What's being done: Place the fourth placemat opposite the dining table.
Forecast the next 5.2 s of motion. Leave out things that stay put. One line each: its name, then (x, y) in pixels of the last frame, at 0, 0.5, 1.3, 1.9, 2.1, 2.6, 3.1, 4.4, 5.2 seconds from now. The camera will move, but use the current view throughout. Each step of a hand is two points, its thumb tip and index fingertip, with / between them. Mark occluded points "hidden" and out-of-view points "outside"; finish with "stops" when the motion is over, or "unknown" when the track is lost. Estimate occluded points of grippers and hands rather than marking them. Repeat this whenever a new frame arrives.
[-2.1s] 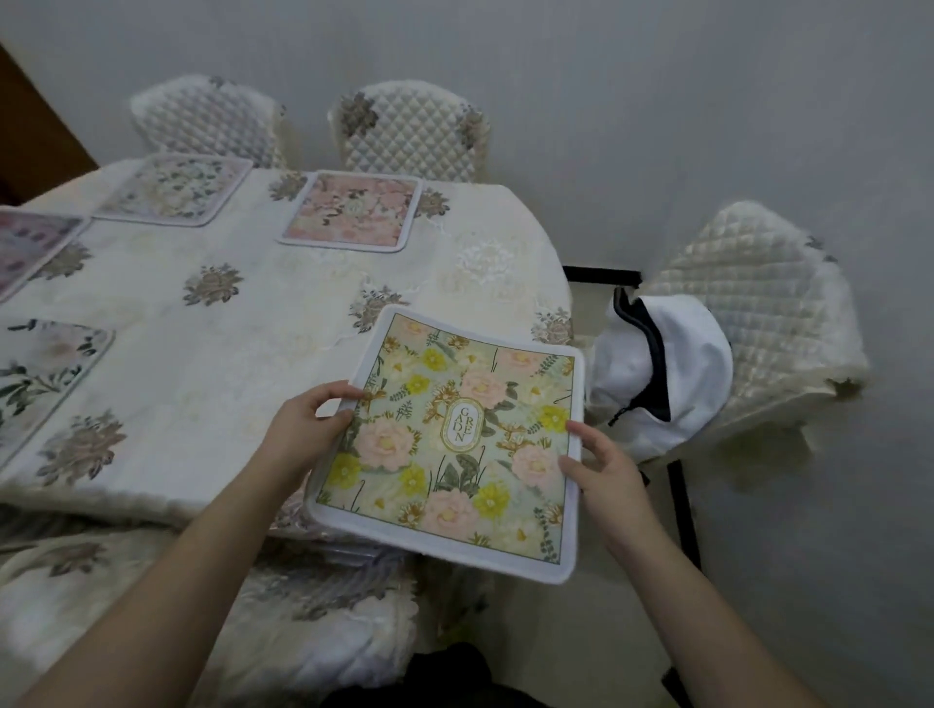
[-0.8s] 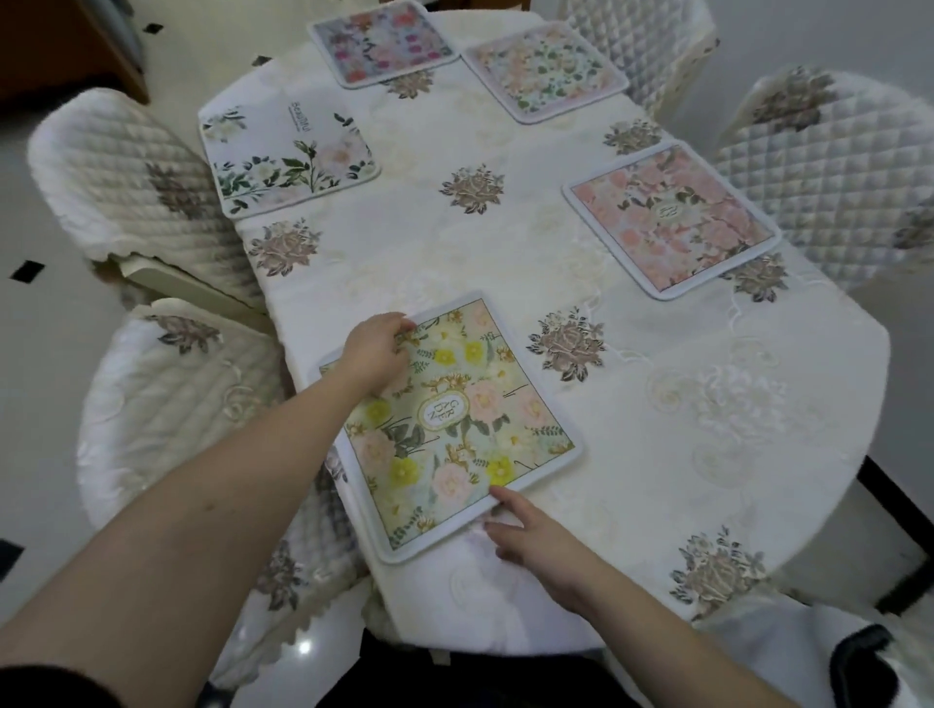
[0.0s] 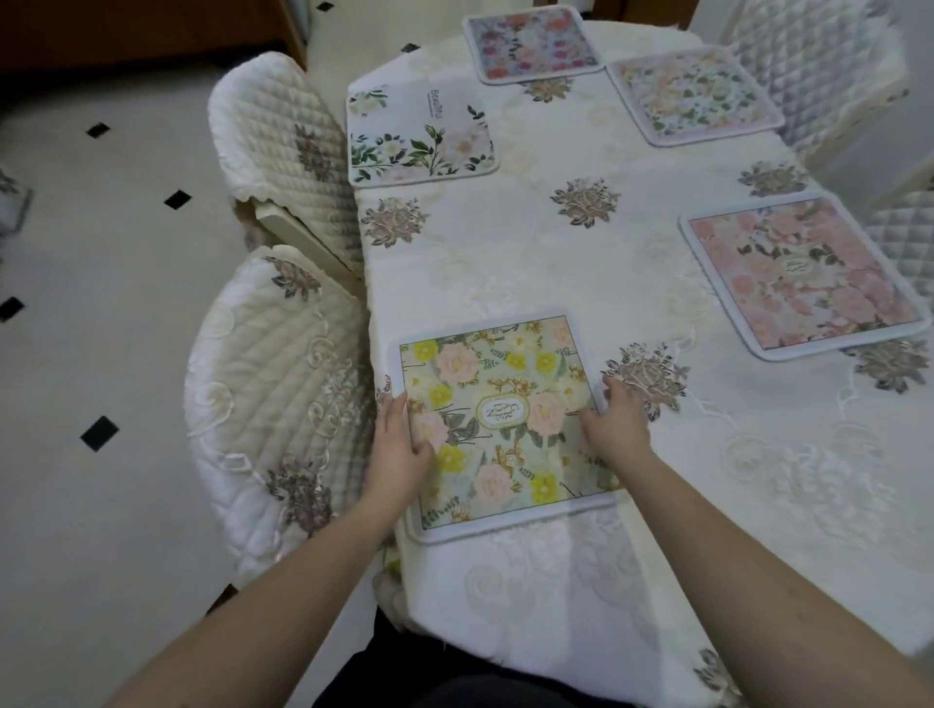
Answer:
green and yellow floral placemat: (502, 415) (497, 414) (481, 327) (480, 325) (479, 323) (479, 323) (479, 323) (479, 323) (479, 331)
left hand: (422, 439)/(402, 393) (406, 428)/(393, 391) (397, 338)/(383, 324) (399, 335)/(376, 304) (457, 374)/(456, 338) (433, 381)/(420, 343) (414, 337)/(407, 317) (423, 289)/(413, 257) (387, 322)/(379, 309)
right hand: (586, 409)/(604, 382) (592, 411)/(596, 372) (574, 321)/(576, 294) (569, 328)/(582, 306) (494, 338)/(496, 321) (548, 341)/(567, 314) (524, 319)/(532, 297) (514, 278)/(534, 252) (571, 300)/(572, 292)

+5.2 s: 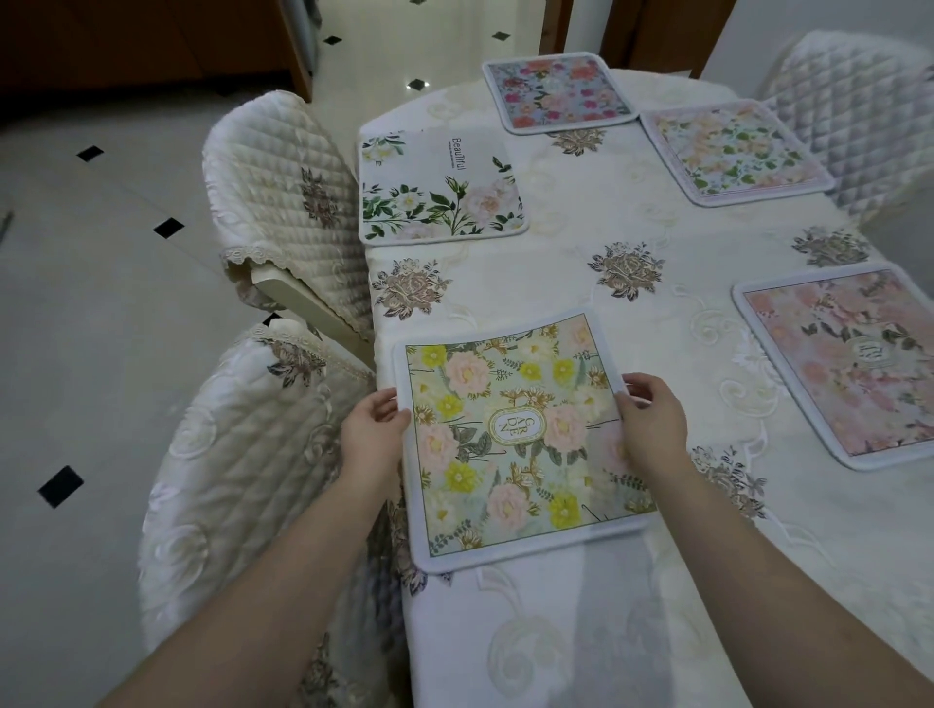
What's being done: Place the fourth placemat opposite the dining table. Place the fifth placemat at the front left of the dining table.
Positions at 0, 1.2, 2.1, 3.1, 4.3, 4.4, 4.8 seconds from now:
left hand: (404, 412)/(394, 394) (505, 474)/(495, 433) (464, 518)/(439, 491) outside outside outside outside
right hand: (623, 392)/(623, 381) (529, 459)/(527, 418) (583, 509)/(593, 457) outside outside outside outside

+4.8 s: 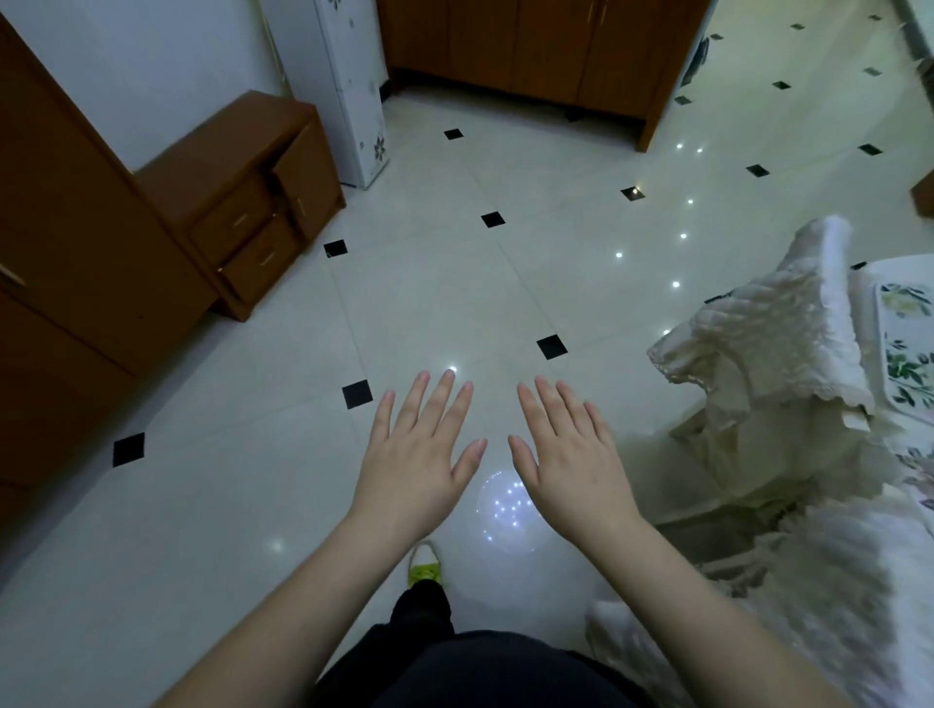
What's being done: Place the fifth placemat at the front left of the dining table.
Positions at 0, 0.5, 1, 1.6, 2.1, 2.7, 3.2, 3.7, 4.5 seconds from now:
left hand: (475, 440)/(457, 395) (466, 269)/(460, 237) (593, 185)/(582, 175) (617, 112)/(616, 96) (671, 78)/(678, 67) (816, 63)/(822, 60) (901, 71)/(909, 72) outside outside
right hand: (518, 435)/(530, 395) (526, 292)/(543, 268) (629, 203)/(646, 190) (639, 122)/(659, 107) (690, 90)/(717, 80) (824, 88)/(850, 89) (900, 93)/(927, 101) outside outside

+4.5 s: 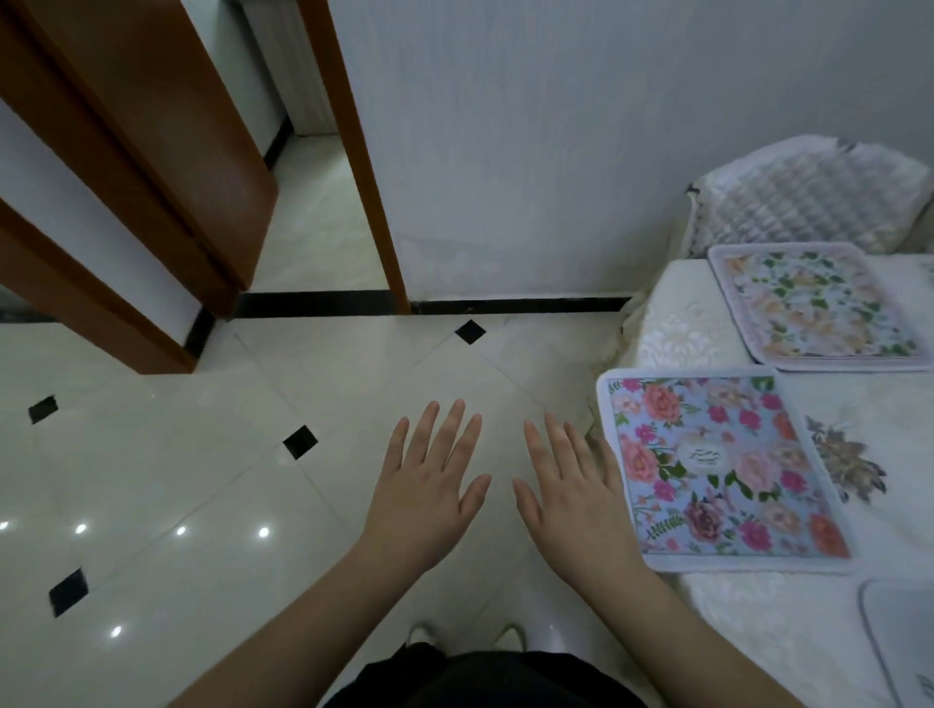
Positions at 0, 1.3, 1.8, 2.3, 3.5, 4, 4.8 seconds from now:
blue placemat with pink roses: (711, 460) (711, 460) (711, 460) (711, 460) (744, 442) (797, 590) outside
left hand: (483, 471)/(467, 423) (647, 390)/(674, 380) (683, 425)/(715, 417) (693, 422)/(725, 423) (732, 380)/(765, 371) (846, 496)/(896, 500) outside
right hand: (524, 480)/(539, 432) (678, 446)/(720, 442) (690, 468)/(728, 478) (719, 489)/(767, 499) (777, 534)/(845, 568) outside outside

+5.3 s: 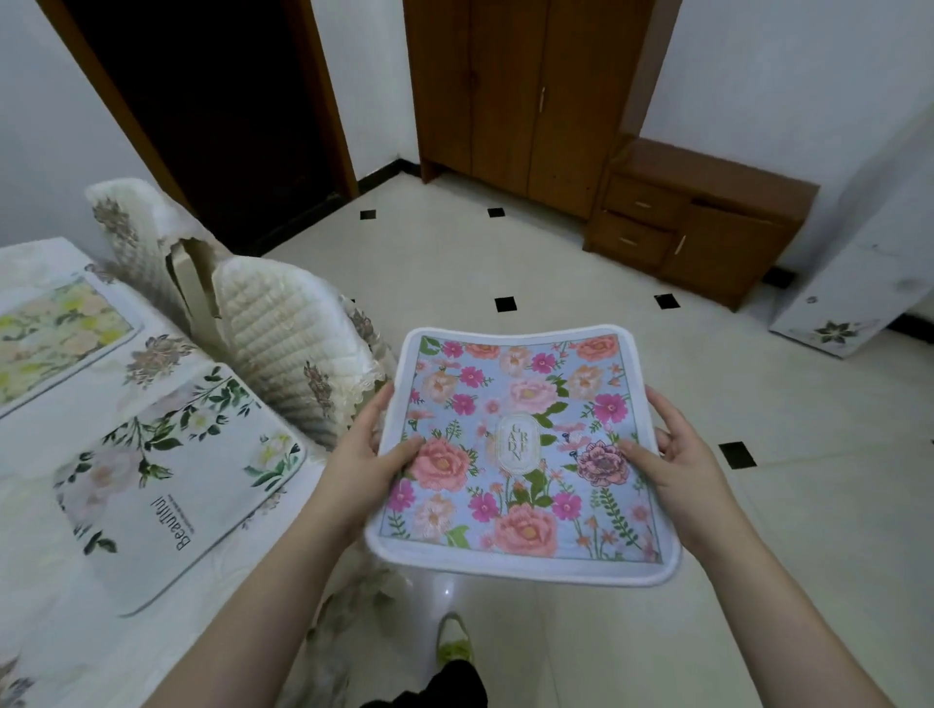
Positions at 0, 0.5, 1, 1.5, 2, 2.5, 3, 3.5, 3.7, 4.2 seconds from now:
blue placemat with pink roses: (518, 444) (507, 338) (532, 243) (471, 197) (389, 151) (353, 116) (300, 113) (208, 99) (194, 97) (156, 94)
left hand: (424, 438)/(397, 381) (427, 324)/(410, 289) (468, 238)/(444, 214) (414, 202)/(388, 183) (335, 157)/(312, 141) (308, 123)/(282, 111) (258, 126)/(231, 116) (166, 117)/(135, 107) (153, 112)/(123, 104) (118, 103)/(89, 96)
right hand: (617, 442)/(636, 386) (590, 337)/(608, 294) (595, 240)/(606, 204) (523, 183)/(528, 156) (435, 140)/(435, 115) (393, 108)/(390, 87) (334, 101)/(327, 83) (242, 85)/(230, 65) (227, 84)/(216, 66) (185, 85)/(172, 70)

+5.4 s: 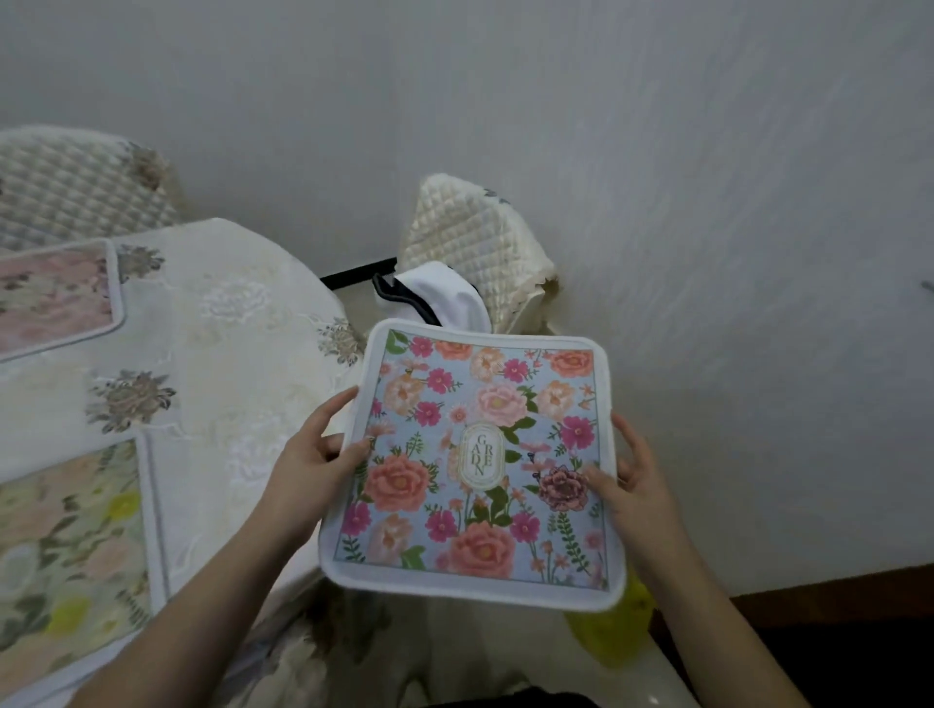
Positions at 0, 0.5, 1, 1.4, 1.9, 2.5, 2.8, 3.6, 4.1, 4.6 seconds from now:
blue placemat with pink roses: (480, 455) (459, 363) (407, 329) (337, 329) (282, 343) (256, 328) (251, 329) (251, 340) stops
left hand: (376, 437)/(364, 388) (369, 377)/(338, 345) (331, 361)/(283, 343) (266, 368)/(211, 365) (229, 402)/(215, 405) (243, 374)/(250, 395) (257, 385)/(261, 394) (265, 399)/(265, 408) (206, 390)/(195, 393) (211, 390)/(169, 405)
right hand: (580, 466)/(606, 415) (531, 348)/(534, 304) (465, 299)/(455, 261) (390, 288)/(379, 259) (318, 287)/(308, 275) (250, 273)/(236, 275) (235, 279)/(222, 283) (233, 294)/(221, 293) (200, 328)/(178, 336) (192, 378)/(156, 381)

